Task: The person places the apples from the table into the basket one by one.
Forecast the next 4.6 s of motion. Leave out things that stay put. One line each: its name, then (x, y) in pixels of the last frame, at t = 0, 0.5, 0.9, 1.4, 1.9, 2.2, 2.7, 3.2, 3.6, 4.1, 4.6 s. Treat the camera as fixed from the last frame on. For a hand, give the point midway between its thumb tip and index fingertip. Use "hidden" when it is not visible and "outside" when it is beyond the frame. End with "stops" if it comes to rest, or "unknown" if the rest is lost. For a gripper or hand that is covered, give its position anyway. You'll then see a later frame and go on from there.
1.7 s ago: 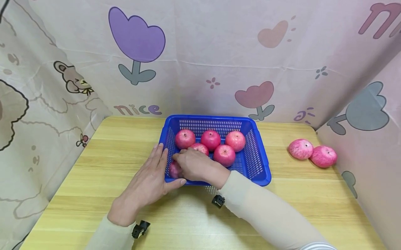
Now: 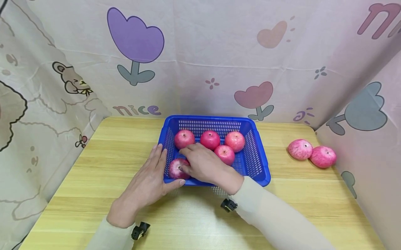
pink streaked apple: (300, 149) (300, 149) (300, 149) (300, 149) (300, 149) (300, 149) (299, 149) (297, 150) (294, 152) (293, 153) (296, 145)
right hand: (175, 160) (191, 152) (213, 147) (250, 136) (281, 132) (294, 133) (299, 141) (296, 145) (293, 146) (291, 149) (295, 141)

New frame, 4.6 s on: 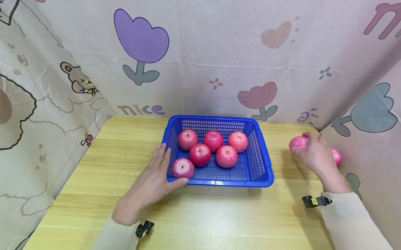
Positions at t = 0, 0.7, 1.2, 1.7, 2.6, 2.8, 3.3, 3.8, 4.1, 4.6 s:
pink streaked apple: (300, 146) (275, 133) (235, 147) (220, 163) (212, 169) stops
right hand: (299, 142) (272, 133) (231, 148) (212, 162) (206, 169) (205, 169) (209, 171) (207, 169) (211, 170) (210, 171)

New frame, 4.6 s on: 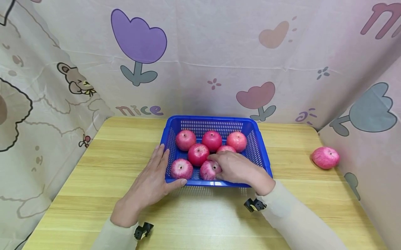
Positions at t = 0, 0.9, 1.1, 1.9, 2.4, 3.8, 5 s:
right hand: (209, 171) (208, 172) (208, 171) (210, 166) (220, 161) (279, 141) (323, 152)

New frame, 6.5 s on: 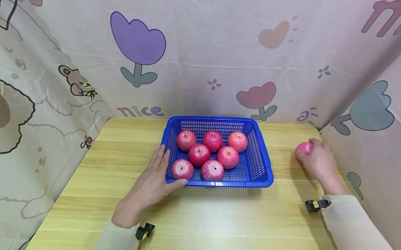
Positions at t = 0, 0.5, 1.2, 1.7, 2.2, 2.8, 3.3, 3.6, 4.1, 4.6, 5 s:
pink streaked apple: (306, 153) (299, 139) (256, 151) (246, 161) (245, 166) (243, 169) stops
right hand: (306, 147) (298, 135) (251, 149) (240, 159) (239, 164) (236, 167) (237, 168) (237, 171) stops

